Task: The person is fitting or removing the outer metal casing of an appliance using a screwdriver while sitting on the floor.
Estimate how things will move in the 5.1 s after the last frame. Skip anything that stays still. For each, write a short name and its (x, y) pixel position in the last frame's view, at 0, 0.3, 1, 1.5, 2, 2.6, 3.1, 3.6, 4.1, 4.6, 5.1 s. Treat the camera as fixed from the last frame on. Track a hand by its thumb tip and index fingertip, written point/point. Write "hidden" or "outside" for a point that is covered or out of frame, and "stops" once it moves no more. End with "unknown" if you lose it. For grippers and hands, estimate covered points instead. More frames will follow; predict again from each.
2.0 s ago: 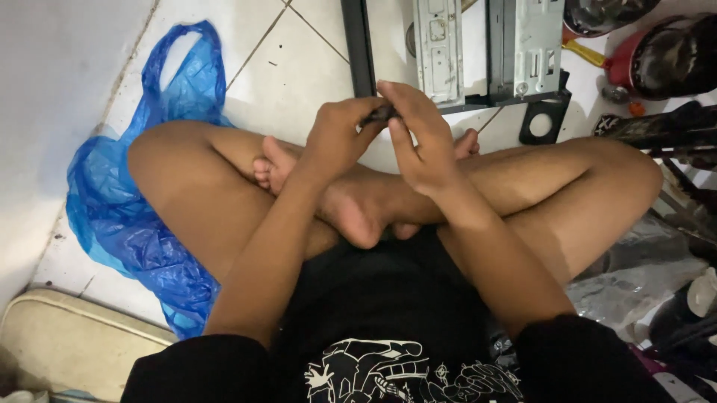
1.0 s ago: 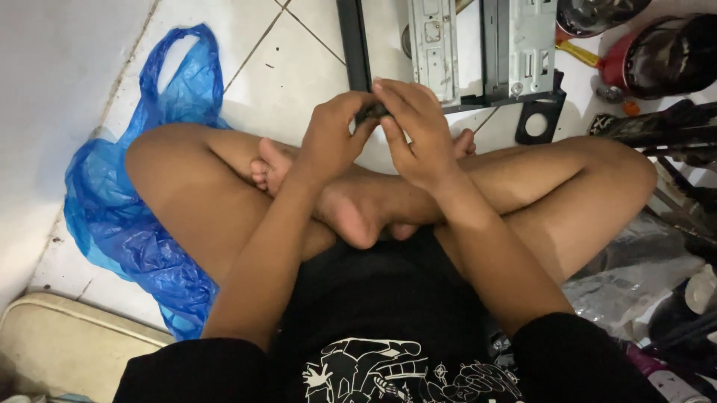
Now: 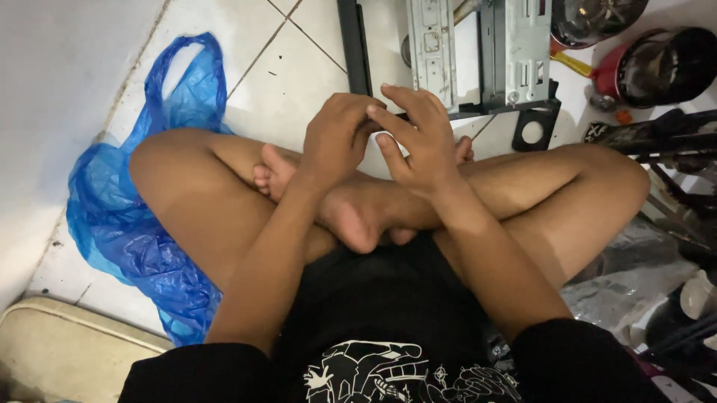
black-handled screwdriver: (371, 122) (364, 120) (362, 120) (362, 120) (364, 120) (366, 118) (367, 115) (368, 111) (368, 107) (366, 107) (375, 112)
left hand: (374, 121)/(380, 112) (382, 128)/(374, 103) (381, 124)/(380, 111) (381, 125)/(373, 111) (383, 128)/(377, 103) (383, 124)/(384, 106) (383, 118)/(387, 103) (381, 120)/(386, 99) (385, 128)/(387, 89) (387, 122)/(380, 94) (382, 123)/(385, 104)
right hand: (380, 132)/(366, 107) (382, 128)/(365, 109) (384, 125)/(369, 111) (385, 125)/(368, 111) (387, 119)/(370, 107) (390, 117)/(372, 107) (392, 113)/(372, 105) (390, 115)/(376, 104) (390, 115)/(375, 106) (389, 115)/(374, 106) (414, 120)/(393, 96)

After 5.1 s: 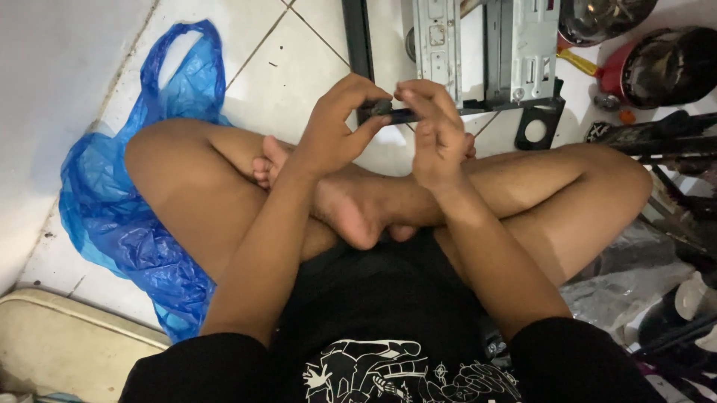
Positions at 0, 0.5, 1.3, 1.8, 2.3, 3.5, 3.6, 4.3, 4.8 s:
black-handled screwdriver: (379, 109) (327, 73) (316, 74) (314, 75) (312, 75) (328, 82) (330, 82) (331, 71) (343, 0)
black portable gas stove frame: (448, 50) (448, 50) (448, 50) (448, 50) (448, 50) (474, 53) (478, 51) (500, 44) (505, 39)
left hand: (386, 121)/(389, 101) (313, 72)/(301, 48) (317, 70)/(308, 50) (317, 70)/(308, 50) (313, 66)/(307, 49) (284, 66)/(285, 49) (284, 66)/(285, 49) (302, 52)/(292, 40) (300, 63)/(276, 42)
right hand: (420, 118)/(398, 92) (371, 134)/(372, 104) (370, 127)/(370, 113) (370, 129)/(369, 114) (386, 115)/(397, 89) (464, 47)/(464, 49) (466, 48)/(470, 47) (478, 52)/(485, 46) (481, 52)/(487, 48)

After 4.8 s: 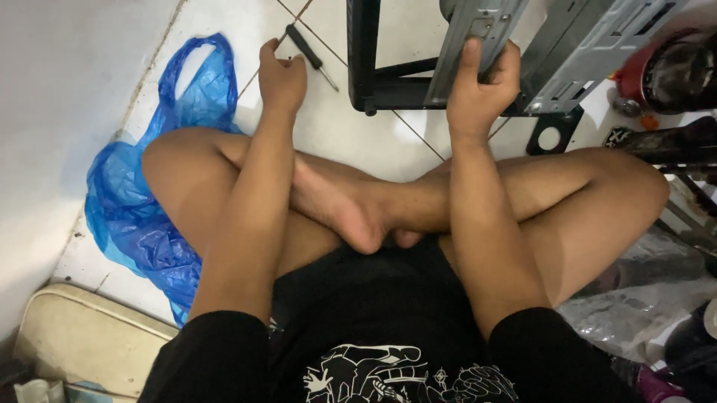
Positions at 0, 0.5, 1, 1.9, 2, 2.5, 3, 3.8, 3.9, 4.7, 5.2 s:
black portable gas stove frame: (477, 31) (483, 27) (479, 23) (477, 22) (473, 37) (433, 81) (426, 68) (411, 39) (412, 40) (414, 52) (411, 50)
left hand: (298, 59)/(275, 39) (373, 124)/(346, 29) (367, 111)/(338, 25) (336, 78)/(312, 5) (333, 73)/(309, 7) (318, 55)/(317, 19) (314, 60)/(321, 20) (320, 31)/outside (319, 30)/outside (323, 32)/outside (330, 34)/(313, 2)
right hand: (471, 44)/(480, 40) (474, 42)/(482, 39) (475, 47)/(478, 41) (445, 64)/(451, 70) (443, 71)/(449, 75) (437, 103)/(441, 96) (454, 161)/(455, 149) (398, 133)/(403, 122) (396, 136)/(403, 124) (470, 135)/(462, 134) (487, 65)/(486, 79)

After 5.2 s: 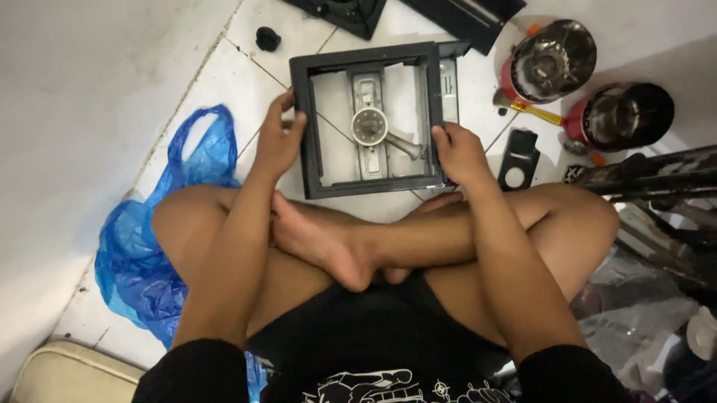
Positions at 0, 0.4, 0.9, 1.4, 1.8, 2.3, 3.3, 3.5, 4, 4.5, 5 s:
black portable gas stove frame: (372, 121) (357, 115) (350, 110) (348, 111) (348, 111) (346, 112) (356, 112) (359, 111) (353, 114) (354, 108) (346, 112)
left hand: (304, 111)/(290, 89) (357, 143)/(361, 123) (415, 186)/(419, 157) (410, 176)/(418, 162) (406, 177)/(420, 160) (410, 176)/(421, 162) (406, 51)/(400, 31) (397, 51)/(396, 35) (398, 51)/(395, 32) (390, 50)/(387, 26) (267, 84)/(263, 74)
right hand: (436, 130)/(439, 140) (422, 128)/(420, 121) (417, 134)/(420, 118) (420, 133)/(417, 126) (423, 140)/(421, 127) (423, 140)/(421, 126) (419, 137)/(417, 104) (420, 138)/(418, 105) (419, 132)/(432, 88) (415, 138)/(419, 98) (412, 137)/(416, 98)

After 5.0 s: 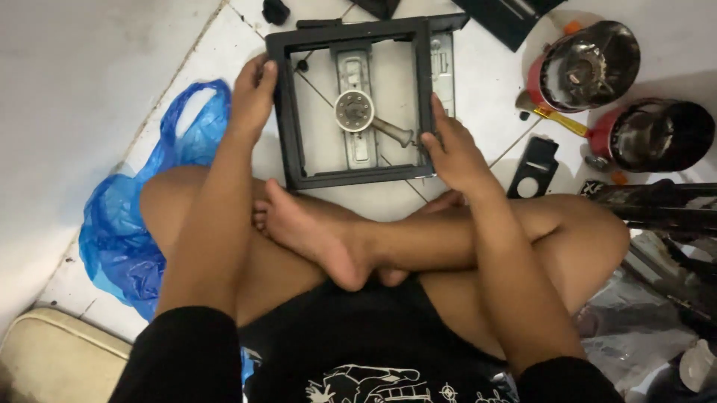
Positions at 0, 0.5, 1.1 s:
left hand: (274, 66)/(269, 54) (267, 42)/(279, 46) (275, 43)/(283, 37)
right hand: (428, 139)/(436, 97) (436, 132)/(444, 94) (443, 129)/(449, 91)

